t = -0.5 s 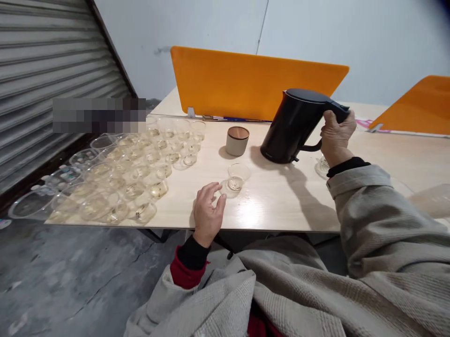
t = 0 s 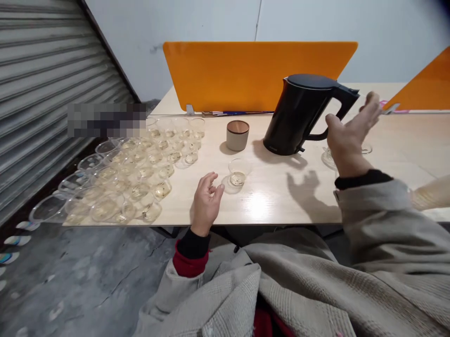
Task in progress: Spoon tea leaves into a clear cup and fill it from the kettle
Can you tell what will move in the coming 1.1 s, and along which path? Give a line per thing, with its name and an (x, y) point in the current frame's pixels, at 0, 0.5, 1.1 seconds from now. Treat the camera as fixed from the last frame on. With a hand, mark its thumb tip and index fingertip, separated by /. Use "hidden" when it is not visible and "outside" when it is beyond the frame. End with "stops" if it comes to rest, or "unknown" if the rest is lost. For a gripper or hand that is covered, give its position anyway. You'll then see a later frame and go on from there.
left hand: (222, 185)/(219, 175) (226, 183)/(226, 165) (222, 184)/(223, 167)

